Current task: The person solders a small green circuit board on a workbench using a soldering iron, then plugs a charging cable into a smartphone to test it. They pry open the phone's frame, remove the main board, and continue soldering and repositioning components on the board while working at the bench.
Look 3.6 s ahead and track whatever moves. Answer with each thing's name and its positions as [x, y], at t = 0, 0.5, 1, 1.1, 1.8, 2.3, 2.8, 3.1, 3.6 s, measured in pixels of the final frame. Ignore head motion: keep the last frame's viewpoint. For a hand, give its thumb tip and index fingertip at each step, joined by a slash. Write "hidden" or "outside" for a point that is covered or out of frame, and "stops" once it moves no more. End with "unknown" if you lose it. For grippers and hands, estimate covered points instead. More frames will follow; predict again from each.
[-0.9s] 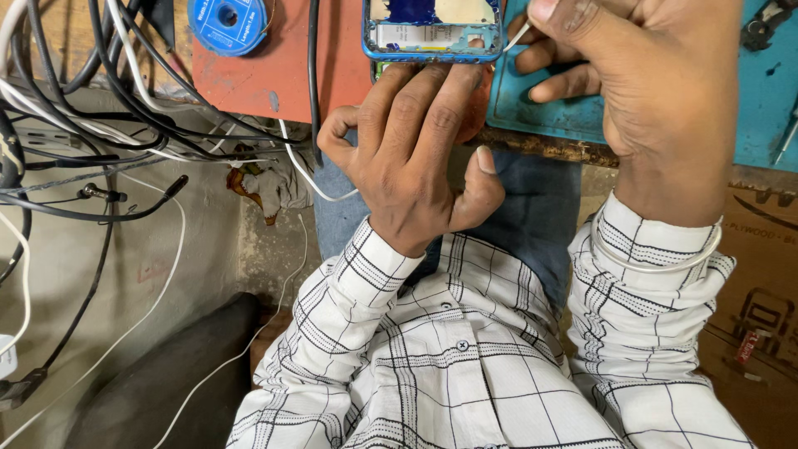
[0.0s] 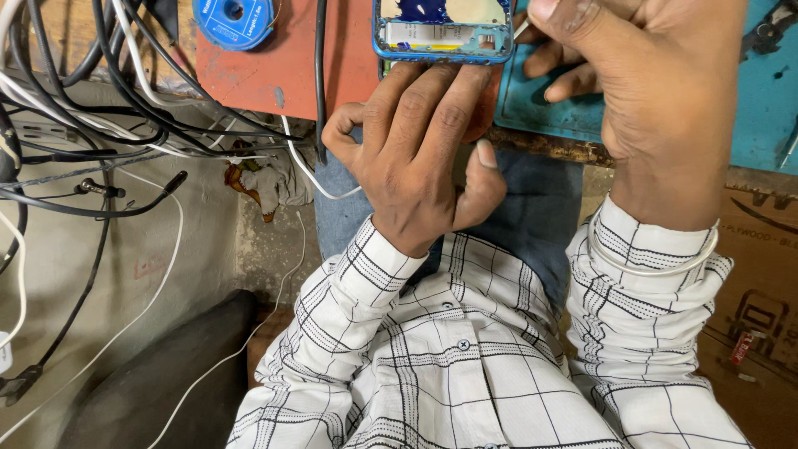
thin white-handled tool: [524, 27] [522, 29] [529, 29] [531, 30] [539, 24] [563, 23] [549, 28] stops
left hand: [483, 133]/[474, 60] [468, 114]/[472, 68] [465, 132]/[471, 76] [467, 133]/[473, 76] [487, 137]/[480, 73] [492, 131]/[479, 66] [491, 139]/[479, 70] stops
right hand: [556, 6]/outside [553, 9]/[544, 3] [560, 13]/[548, 8] [563, 11]/[548, 1] [569, 8]/[550, 5] [563, 20]/[578, 12] [551, 28]/[581, 1] [552, 26]/[571, 10] [564, 26]/[577, 16]

